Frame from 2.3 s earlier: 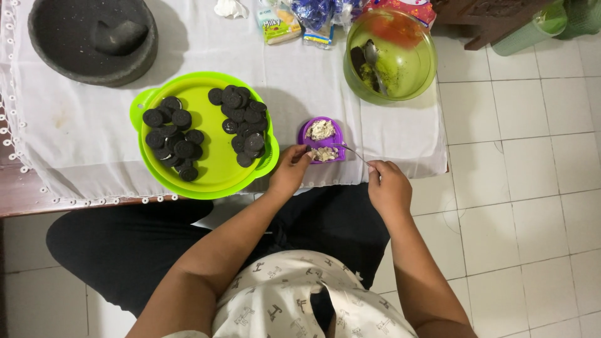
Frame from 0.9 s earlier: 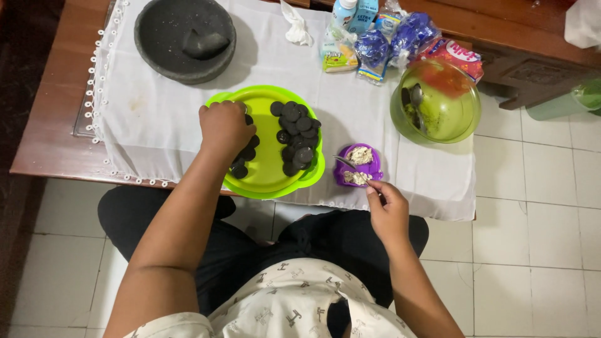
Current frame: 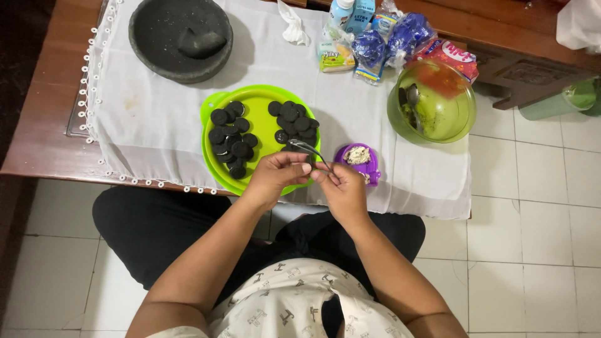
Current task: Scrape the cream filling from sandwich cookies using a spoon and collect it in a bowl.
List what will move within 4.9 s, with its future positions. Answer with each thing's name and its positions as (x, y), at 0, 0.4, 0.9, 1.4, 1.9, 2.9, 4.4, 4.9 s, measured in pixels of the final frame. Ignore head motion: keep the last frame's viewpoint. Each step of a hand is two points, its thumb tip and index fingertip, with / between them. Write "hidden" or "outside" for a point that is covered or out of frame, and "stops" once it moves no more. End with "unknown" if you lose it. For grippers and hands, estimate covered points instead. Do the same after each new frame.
metal spoon: (317, 155) (342, 144) (324, 155) (320, 158) (326, 156) (380, 151) (383, 188) (364, 200)
chocolate sandwich cookie: (311, 164) (320, 160) (318, 180) (317, 184) (320, 181) (354, 174) (360, 177) (354, 178)
dark cookie half: hidden (311, 165) (293, 142) (298, 147) (306, 148) hidden hidden hidden
left hand: (310, 168)/(307, 158) (311, 170)/(312, 160) (297, 152)/(285, 131) (304, 159)/(292, 138) (310, 160)/(300, 139) (351, 187)/(352, 162) (363, 186)/(360, 171) (360, 181)/(356, 174)
right hand: (310, 172)/(313, 164) (331, 162)/(330, 159) (327, 181)/(324, 182) (325, 184)/(326, 183) (330, 182)/(330, 185) (361, 174)/(362, 175) (388, 206)/(379, 212) (378, 216)/(371, 220)

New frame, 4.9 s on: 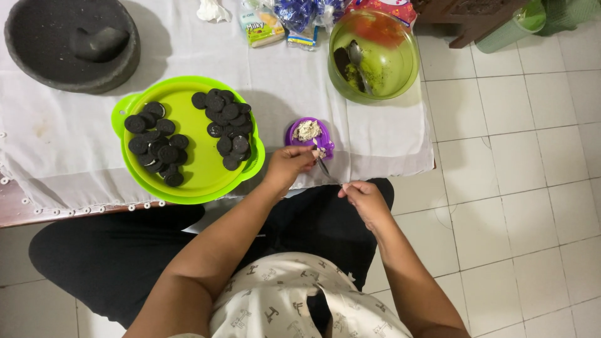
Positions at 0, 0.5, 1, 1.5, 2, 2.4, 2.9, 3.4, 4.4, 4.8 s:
metal spoon: (327, 173) (334, 158) (339, 146) (334, 142) (318, 139) (320, 140) (288, 136) (281, 142) stops
chocolate sandwich cookie: (313, 153) (302, 159) (236, 123) hidden hidden hidden hidden hidden hidden hidden
chocolate sandwich cookie: hidden hidden hidden hidden hidden hidden (273, 153) (276, 158) (283, 174) (284, 172)
left hand: (318, 154)/(314, 148) (309, 164)/(304, 153) (246, 128)/(238, 112) (198, 91)/(189, 77) (154, 119)/(142, 109) (155, 123)/(138, 112) (269, 151)/(269, 144) (279, 164)/(275, 152) (259, 145)/(240, 125) (261, 149)/(242, 131)
right hand: (344, 186)/(338, 192) (352, 173)/(348, 169) (357, 166)/(352, 160) (353, 162)/(348, 157) (338, 154)/(334, 151) (337, 157)/(332, 153) (278, 163)/(279, 150) (276, 165)/(275, 155) (292, 172)/(292, 169) (292, 170)/(291, 168)

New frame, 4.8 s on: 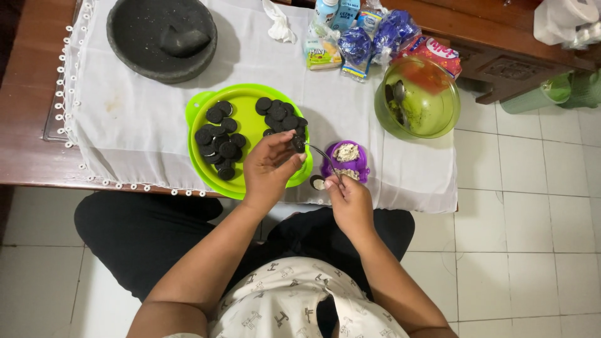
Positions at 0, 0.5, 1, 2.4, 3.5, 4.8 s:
metal spoon: (324, 157) (348, 155) (355, 142) (309, 154) (313, 154) (364, 178)
chocolate sandwich cookie: (317, 183) (332, 179) (330, 172) (289, 140) (301, 146) (357, 171)
dark cookie half: (299, 144) (263, 104) hidden hidden hidden hidden
left hand: (305, 157)/(292, 138) (269, 111)/(259, 95) (313, 170)/(318, 150) (297, 154)/(284, 129) (310, 161)/(297, 136) (361, 176)/(356, 172)
right hand: (326, 183)/(325, 181) (342, 179)/(340, 176) (335, 170)/(337, 170) (325, 176)/(314, 174) (329, 177)/(318, 177) (375, 197)/(369, 197)

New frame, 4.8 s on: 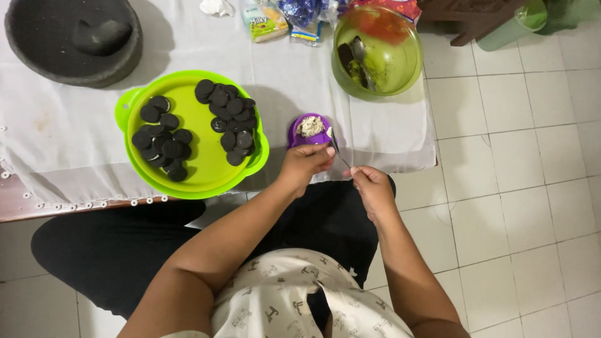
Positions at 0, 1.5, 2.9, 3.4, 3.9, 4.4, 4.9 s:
metal spoon: (338, 152) (329, 157) (346, 146) (331, 147) (315, 139) (311, 142) (303, 130)
chocolate sandwich cookie: (330, 146) (296, 160) (312, 165) (223, 80) hidden hidden hidden
chocolate sandwich cookie: (150, 113) (150, 113) (150, 113) (150, 113) (193, 124) (238, 135) (284, 147)
left hand: (334, 150)/(330, 146) (305, 165)/(297, 155) (314, 176)/(315, 155) (226, 89)/(219, 79) (173, 100)/(160, 91) (145, 107)/(150, 101) (285, 147)/(283, 141)
right hand: (352, 169)/(346, 170) (343, 169)/(341, 165) (360, 164)/(354, 163) (346, 164)/(338, 160) (329, 155)/(322, 153) (324, 157)/(317, 153) (289, 149)/(291, 138)

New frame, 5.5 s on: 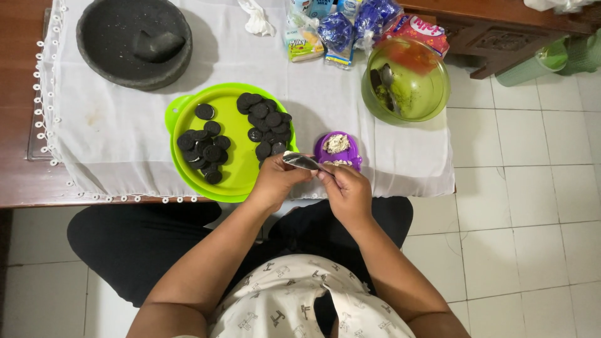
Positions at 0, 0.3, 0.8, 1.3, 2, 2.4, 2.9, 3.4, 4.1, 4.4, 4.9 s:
metal spoon: (312, 165) (311, 167) (353, 140) (331, 153) (330, 147) (336, 153) (341, 160) (344, 158) (359, 154) (355, 154) (362, 148)
chocolate sandwich cookie: (315, 170) (319, 166) (327, 159) (318, 176) (328, 170) (331, 175) (327, 184) (336, 178) (343, 178) (337, 179) (342, 176)
dark cookie half: hidden hidden (312, 169) (300, 152) (312, 166) (320, 170) (305, 146) (321, 149) (283, 143) (263, 140) hidden
left hand: (316, 172)/(312, 159) (317, 175)/(312, 159) (313, 177)/(313, 160) (302, 164)/(296, 141) (318, 180)/(314, 154) (324, 185)/(321, 159) (313, 159)/(301, 131) (332, 163)/(319, 139) (301, 153)/(287, 132) (265, 145)/(260, 131) (340, 189)/(339, 163)
right hand: (321, 172)/(321, 168) (320, 174)/(321, 168) (338, 158)/(336, 157) (330, 173)/(327, 172) (338, 169)/(341, 168) (339, 174)/(341, 175) (338, 183)/(336, 182) (345, 178)/(347, 175) (353, 177)/(351, 176) (348, 178)/(346, 178) (344, 175)/(346, 179)

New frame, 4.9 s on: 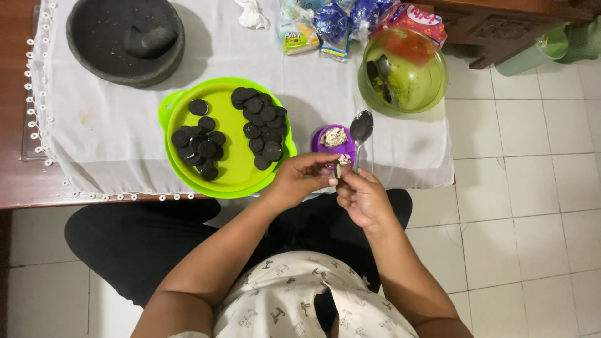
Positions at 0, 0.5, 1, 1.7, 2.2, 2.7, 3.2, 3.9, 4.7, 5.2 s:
metal spoon: (359, 141) (343, 157) (341, 158) (350, 157) (348, 167) (361, 167) (350, 165) (346, 167) (354, 173) (349, 175)
chocolate sandwich cookie: (337, 171) (320, 141) (323, 145) (333, 144) (341, 158) (323, 162) (316, 166) (338, 164) (322, 159) (322, 164)
left hand: (336, 184)/(335, 157) (322, 152)/(312, 131) (328, 156)/(319, 136) (336, 155)/(329, 134) (339, 164)/(339, 155) (330, 166)/(325, 156) (321, 172)/(318, 163) (339, 165)/(336, 163) (326, 165)/(321, 155) (327, 172)/(323, 159)
right hand: (340, 169)/(343, 173) (352, 178)/(341, 178) (352, 178)/(341, 177) (358, 179)/(347, 179) (357, 179)/(351, 187) (373, 185)/(370, 183) (366, 177)/(363, 174) (362, 186)/(355, 181) (369, 193)/(364, 187) (365, 188)/(358, 183)

